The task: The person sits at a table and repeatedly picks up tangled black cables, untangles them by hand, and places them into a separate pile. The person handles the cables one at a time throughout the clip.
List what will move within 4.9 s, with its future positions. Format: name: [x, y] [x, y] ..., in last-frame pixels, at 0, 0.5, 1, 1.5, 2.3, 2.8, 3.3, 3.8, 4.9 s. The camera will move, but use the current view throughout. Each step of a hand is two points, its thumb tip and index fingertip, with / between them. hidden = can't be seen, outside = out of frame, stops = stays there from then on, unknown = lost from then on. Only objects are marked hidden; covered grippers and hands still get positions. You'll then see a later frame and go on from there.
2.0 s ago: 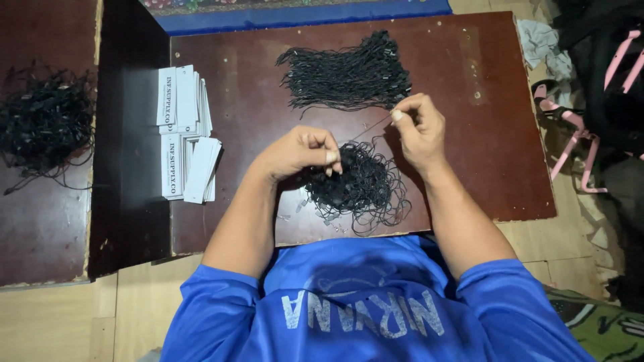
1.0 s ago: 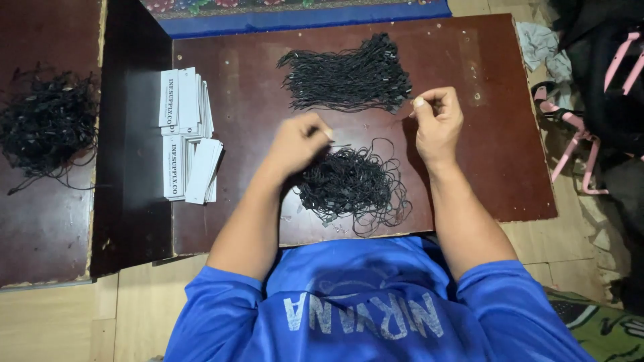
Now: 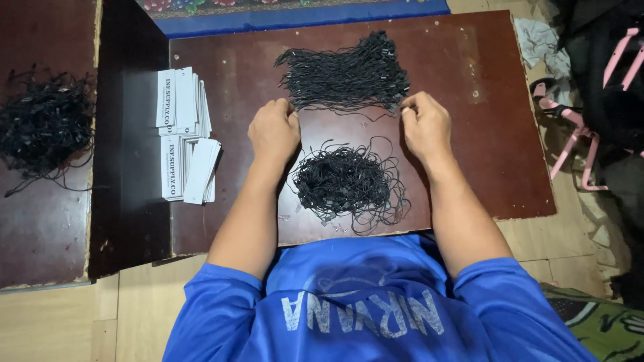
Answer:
left hand: [294, 115]/[290, 115] [305, 122]/[305, 120] [309, 125]/[309, 119] [311, 125]/[311, 116] [343, 135]/[345, 119] [331, 131]/[332, 124] [326, 128]/[328, 120] [322, 123]/[323, 118] [338, 149]/[341, 148]
right hand: [407, 109]/[405, 106] [399, 121]/[394, 118] [400, 120]/[394, 118] [400, 120]/[395, 117] [380, 123]/[367, 115] [388, 124]/[379, 122] [387, 122]/[381, 116] [387, 117]/[381, 109] [336, 175]/[340, 169]

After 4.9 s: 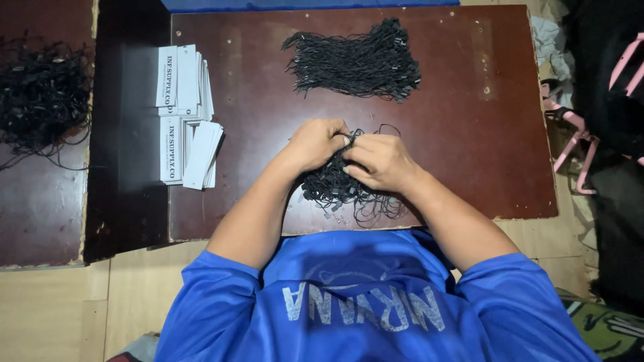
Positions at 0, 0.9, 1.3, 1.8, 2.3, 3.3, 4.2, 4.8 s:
left hand: [345, 140]/[348, 138] [365, 147]/[363, 125] [355, 135]/[359, 137] [360, 137]/[360, 115] [355, 133]/[358, 133] [358, 134]/[360, 133] [363, 139]/[365, 127] [359, 128]/[361, 127]
right hand: [344, 166]/[347, 160] [365, 133]/[367, 134] [373, 126]/[373, 123] [369, 128]/[366, 128] [371, 134]/[374, 131] [380, 119]/[381, 120] [368, 136]/[370, 131] [371, 132]/[370, 127]

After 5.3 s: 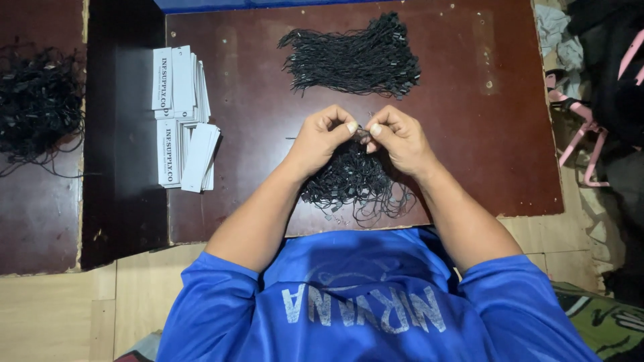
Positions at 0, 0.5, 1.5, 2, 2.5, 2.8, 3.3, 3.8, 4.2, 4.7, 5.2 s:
thin black cable: [362, 131] [362, 129] [369, 133] [363, 132] [366, 140] [373, 127] [365, 123] [362, 132] [372, 117] [352, 99] [351, 104]
left hand: [355, 126]/[357, 124] [356, 123]/[359, 124] [367, 140]/[363, 129] [360, 132]/[357, 129] [378, 159]/[380, 136] [362, 135]/[364, 134] [353, 123]/[354, 127] [361, 130]/[364, 132] [349, 129]/[349, 128] [306, 94]/[303, 96] [308, 106]/[299, 106]
right hand: [373, 126]/[369, 128] [371, 131]/[368, 123] [371, 130]/[369, 126] [365, 132]/[363, 129] [366, 132]/[369, 128] [387, 113]/[394, 110] [385, 113]/[381, 105] [360, 135]/[358, 127] [399, 100]/[395, 101] [400, 101]/[398, 99] [397, 106]/[396, 102]

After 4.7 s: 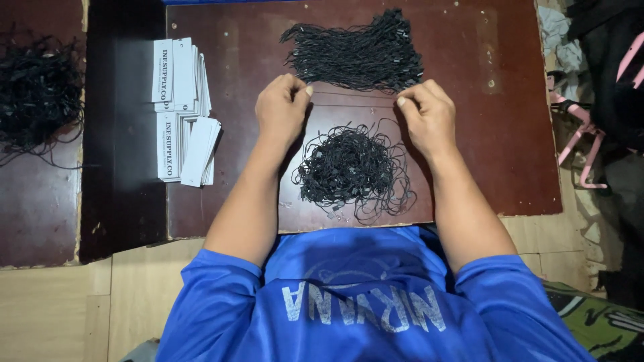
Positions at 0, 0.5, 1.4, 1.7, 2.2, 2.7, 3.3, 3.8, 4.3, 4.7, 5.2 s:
left hand: [308, 90]/[304, 92] [309, 102]/[300, 102] [305, 99]/[303, 97] [296, 96]/[295, 93] [298, 101]/[294, 95] [302, 103]/[299, 106] [304, 101]/[307, 96] [308, 108]/[304, 93] [308, 103]/[308, 90] [322, 158]/[318, 148] [335, 128]/[340, 116]
right hand: [401, 98]/[399, 96] [398, 104]/[398, 100] [417, 98]/[413, 95] [421, 108]/[412, 101] [406, 109]/[403, 99] [405, 112]/[404, 99] [406, 112]/[400, 100] [406, 113]/[408, 95] [401, 114]/[406, 90] [402, 113]/[407, 95] [381, 138]/[377, 131]

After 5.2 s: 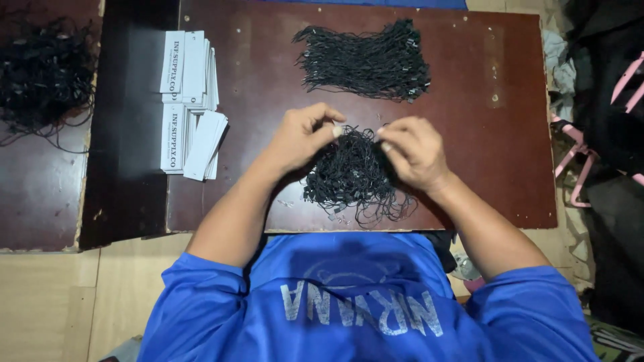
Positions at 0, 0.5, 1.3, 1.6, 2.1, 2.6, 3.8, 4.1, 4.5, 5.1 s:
thin black cable: [352, 131] [362, 140] [367, 114] [358, 110] [364, 101] [363, 102] [364, 93] hidden hidden hidden
left hand: [338, 130]/[345, 119] [356, 143]/[368, 121] [323, 117]/[321, 118] [310, 107]/[303, 105] [313, 103]/[304, 99] [322, 111]/[317, 103] [342, 127]/[344, 107] [331, 115]/[336, 106] [347, 159]/[345, 145] [341, 136]/[341, 126]
right hand: [383, 143]/[380, 136] [358, 146]/[359, 145] [413, 108]/[416, 108] [406, 113]/[408, 110] [419, 107]/[421, 104] [410, 115]/[408, 112] [393, 121]/[382, 110] [400, 119]/[394, 109] [373, 152]/[379, 149] [393, 123]/[388, 118]

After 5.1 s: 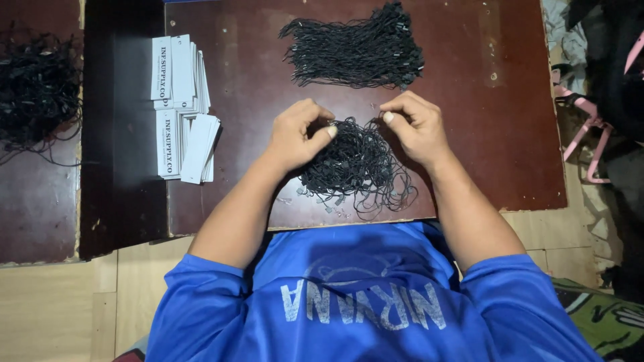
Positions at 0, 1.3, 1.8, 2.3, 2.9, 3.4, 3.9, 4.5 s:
thin black cable: [362, 125] [363, 129] [359, 120] [353, 97] [354, 100] [351, 99] [353, 98] [357, 94]
left hand: [333, 130]/[333, 120] [343, 147]/[340, 146] [325, 137]/[325, 140] [297, 99]/[294, 99] [304, 104]/[297, 103] [301, 102]/[294, 103] [300, 104]/[300, 109] [317, 115]/[316, 116]
right hand: [386, 113]/[380, 108] [386, 117]/[378, 118] [394, 111]/[393, 104] [409, 99]/[407, 91] [409, 102]/[406, 96] [408, 103]/[397, 101] [408, 104]/[402, 100] [400, 109]/[395, 104]

